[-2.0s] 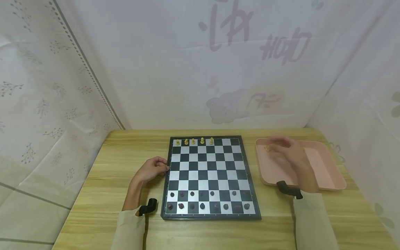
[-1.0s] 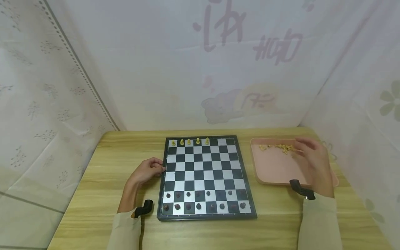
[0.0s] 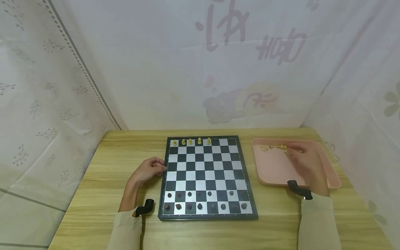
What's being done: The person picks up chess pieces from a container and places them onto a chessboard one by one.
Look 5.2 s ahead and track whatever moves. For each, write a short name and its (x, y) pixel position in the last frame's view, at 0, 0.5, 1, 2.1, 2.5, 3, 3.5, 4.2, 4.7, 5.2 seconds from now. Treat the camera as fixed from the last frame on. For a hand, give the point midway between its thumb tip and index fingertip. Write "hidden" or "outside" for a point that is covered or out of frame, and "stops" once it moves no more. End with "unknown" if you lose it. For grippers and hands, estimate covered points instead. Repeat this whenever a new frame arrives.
cream chess bishop: (284, 147) (278, 150) (274, 152) (274, 155) (276, 157) (278, 155) (279, 149) (272, 146) (266, 142) (258, 141)
right hand: (296, 147) (290, 152) (285, 153) (285, 156) (287, 160) (287, 155) (287, 150) (279, 148) (273, 144) (264, 144)

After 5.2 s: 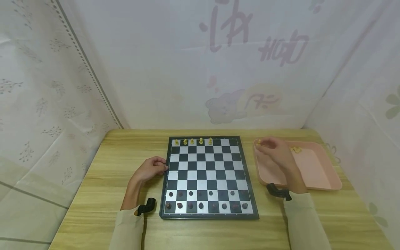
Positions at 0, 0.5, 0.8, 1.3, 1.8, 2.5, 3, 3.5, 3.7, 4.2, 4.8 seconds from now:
cream chess bishop: (259, 142) (249, 137) (239, 134) (224, 136) (217, 140) stops
right hand: (265, 144) (255, 140) (246, 136) (231, 137) (225, 142) (225, 142) (228, 139) (241, 139) (247, 139) (266, 141) (295, 139)

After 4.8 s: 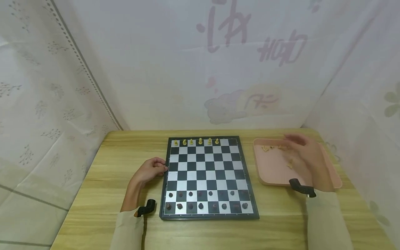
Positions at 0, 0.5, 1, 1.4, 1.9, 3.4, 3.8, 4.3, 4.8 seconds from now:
cream chess knight: (297, 149) (297, 149) (297, 149) (296, 149) (292, 153) (281, 143) (272, 138) (257, 135) (242, 133)
right hand: (295, 138) (308, 140) (313, 145) (311, 149) (305, 152) (292, 146) (280, 139) (263, 137) (250, 135)

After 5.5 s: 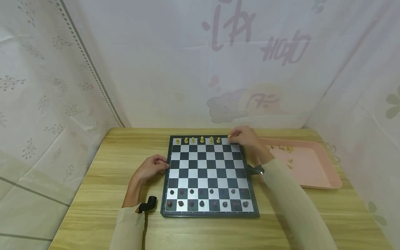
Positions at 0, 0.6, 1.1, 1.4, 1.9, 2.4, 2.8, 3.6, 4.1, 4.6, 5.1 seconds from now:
right hand: (236, 138) (233, 140) (235, 140) (245, 137) (271, 138) (291, 143) (294, 145) (292, 148) stops

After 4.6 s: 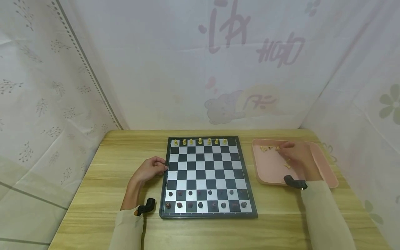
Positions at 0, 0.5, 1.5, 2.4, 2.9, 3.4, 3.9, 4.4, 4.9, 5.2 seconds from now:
cream chess rook: (277, 148) (277, 149) (277, 147) (263, 139) (251, 136) (239, 137) (234, 138) (232, 140) stops
right hand: (289, 149) (287, 149) (285, 148) (269, 140) (258, 138) (248, 137) (241, 138) (240, 141) (243, 138) (251, 135)

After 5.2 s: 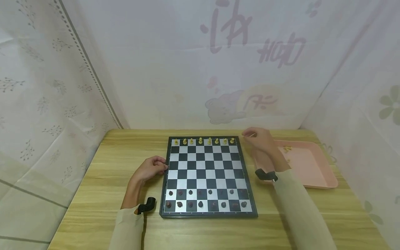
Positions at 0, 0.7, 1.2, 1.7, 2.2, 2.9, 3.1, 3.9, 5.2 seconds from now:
cream chess pawn: (288, 161) (288, 161) (288, 161) (288, 160) (288, 160) (283, 154) (277, 151) (248, 144) (195, 148)
right hand: (251, 135) (282, 147) (300, 155) (297, 161) (297, 163) (291, 156) (286, 152) (256, 145) (202, 150)

